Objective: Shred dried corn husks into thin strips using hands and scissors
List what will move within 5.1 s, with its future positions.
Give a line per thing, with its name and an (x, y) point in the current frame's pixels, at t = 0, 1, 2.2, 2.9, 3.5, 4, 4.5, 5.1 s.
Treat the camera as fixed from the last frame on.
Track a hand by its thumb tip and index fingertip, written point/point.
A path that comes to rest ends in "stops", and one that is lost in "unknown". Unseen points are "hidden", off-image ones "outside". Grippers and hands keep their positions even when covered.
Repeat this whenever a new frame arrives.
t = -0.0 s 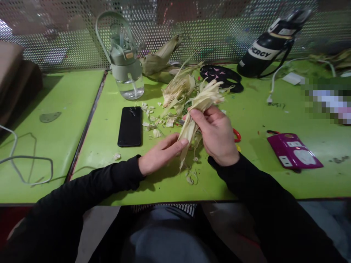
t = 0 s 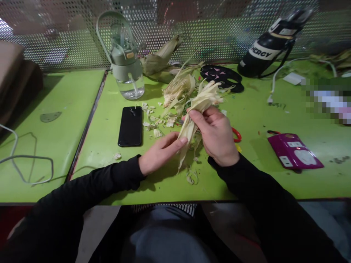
bunch of pale corn husks: (195, 117) (173, 120) (175, 117) (171, 113) (163, 110) (161, 108) (166, 114) (169, 113)
left hand: (185, 137)/(185, 145) (173, 126)/(172, 135) (174, 127)/(179, 132) (170, 128)/(178, 122) (167, 122)/(172, 119) (166, 123)/(174, 119) (171, 124)/(178, 125) (169, 129)/(173, 134)
right hand: (191, 109)/(188, 112) (173, 124)/(179, 126) (169, 129)/(177, 127) (172, 126)/(179, 132) (170, 131)/(169, 134) (167, 131)/(168, 139) (168, 131)/(173, 140) (177, 118)/(176, 124)

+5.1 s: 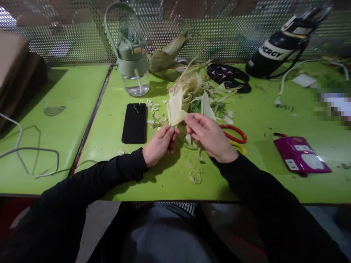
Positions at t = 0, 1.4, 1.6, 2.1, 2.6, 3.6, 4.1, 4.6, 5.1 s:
bunch of pale corn husks: (175, 111) (190, 114) (187, 113) (188, 116) (151, 87) (174, 107) (178, 111) (170, 108) (150, 91)
left hand: (174, 128)/(178, 133) (181, 131)/(181, 138) (178, 133)/(181, 139) (181, 136)/(182, 141) (154, 103)/(151, 105) (170, 121)/(173, 126) (172, 127)/(173, 134) (163, 118)/(167, 124) (151, 104)/(155, 107)
right hand: (184, 117)/(181, 123) (196, 112)/(197, 113) (200, 111)/(198, 99) (212, 100)/(206, 103) (196, 125)/(198, 127) (191, 151)/(198, 146) (182, 139)/(181, 139) (204, 129)/(206, 135) (179, 136)/(182, 135)

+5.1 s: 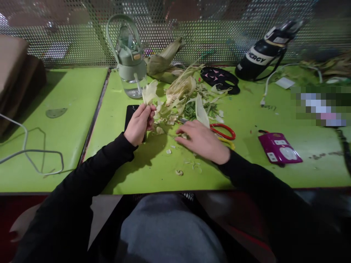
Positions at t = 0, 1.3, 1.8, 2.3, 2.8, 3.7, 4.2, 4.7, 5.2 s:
bunch of pale corn husks: (150, 94) (174, 118) (174, 114) (176, 115) (205, 154) (181, 116) (188, 117) (213, 125) (179, 116)
thin corn husk strip: hidden (175, 134) (173, 133) (174, 129) (178, 131) hidden hidden hidden (172, 124)
left hand: (150, 106)/(154, 109) (171, 134)/(168, 136) (171, 135)/(171, 137) (168, 132)/(167, 135) (180, 135)/(172, 148) (165, 126)/(166, 129) (162, 113)/(162, 122) (170, 113)/(169, 126) (172, 126)/(176, 132)
right hand: (176, 135)/(179, 134) (178, 133)/(181, 137) (173, 132)/(171, 127) (175, 127)/(178, 133) (176, 125)/(178, 128) (178, 108)/(177, 115) (167, 128)/(166, 135) (175, 122)/(174, 130) (182, 118)/(183, 123)

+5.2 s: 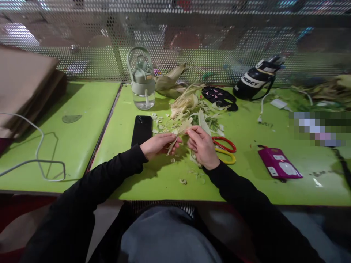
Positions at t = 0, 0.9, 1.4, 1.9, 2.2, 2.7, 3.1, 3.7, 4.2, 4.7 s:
bunch of pale corn husks: (183, 128) (187, 128) (185, 130) (183, 128) (183, 128) (186, 130) (185, 131) (183, 133) (183, 137) (187, 137)
thin corn husk strip: (177, 134) (180, 139) (178, 135) (178, 138) (179, 139) (180, 140) (180, 141) (176, 141) (179, 150) (183, 150)
left hand: (176, 136)/(180, 142) (179, 141)/(176, 144) (175, 138)/(179, 131) (177, 139)/(174, 138) (179, 140)/(175, 139) (179, 143)/(178, 141) (181, 142)/(176, 142) (176, 138)/(171, 138) (179, 149)/(175, 145) (185, 147)/(178, 144)
right hand: (187, 130)/(187, 134) (180, 135)/(180, 140) (182, 135)/(182, 139) (178, 142)/(180, 139) (181, 137)/(182, 138) (181, 138)/(180, 138) (181, 140)/(183, 140) (183, 144)/(180, 146) (184, 144)/(187, 149) (185, 144)/(188, 144)

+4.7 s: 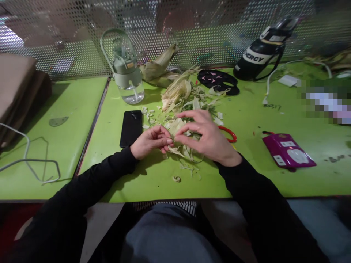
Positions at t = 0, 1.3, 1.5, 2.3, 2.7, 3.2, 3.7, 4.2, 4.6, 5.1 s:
thin corn husk strip: (173, 145) (169, 134) (170, 136) (164, 139) (167, 136) (164, 127) (166, 130) (170, 134) stops
left hand: (174, 141)/(167, 139) (162, 137)/(167, 136) (164, 137)/(171, 135) (158, 127)/(163, 125) (165, 133)/(161, 142) (164, 120)/(159, 134) (164, 122)/(160, 134) (169, 139)/(166, 139) (171, 142)/(167, 142) (168, 136)/(164, 136)
right hand: (174, 137)/(178, 137) (171, 134)/(168, 135) (171, 136)/(169, 138) (170, 140)/(171, 145) (173, 133)/(177, 136) (173, 128)/(177, 131) (169, 134)/(172, 137) (169, 130)/(169, 129) (169, 131)/(171, 134) (182, 127)/(182, 127)

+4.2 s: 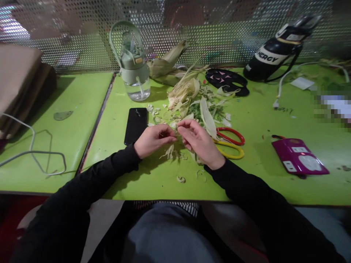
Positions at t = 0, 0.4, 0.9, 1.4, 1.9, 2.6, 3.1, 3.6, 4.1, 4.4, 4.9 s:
left hand: (176, 139)/(172, 139) (177, 142)/(173, 142) (175, 136)/(170, 135) (176, 135)/(173, 134) (174, 135)/(174, 133) (171, 134)/(178, 133) (174, 133)/(172, 137) (176, 138)/(173, 137) (175, 132)/(173, 132) (173, 128)/(169, 129) (173, 131)/(168, 135)
right hand: (177, 129)/(176, 128) (176, 130)/(178, 133) (189, 127)/(190, 127) (178, 135)/(179, 137) (178, 134)/(180, 136) (177, 134)/(178, 137) (178, 134)/(180, 139) (178, 135)/(181, 139) (177, 135)/(180, 139) (180, 135)/(183, 139) (192, 125)/(195, 131)

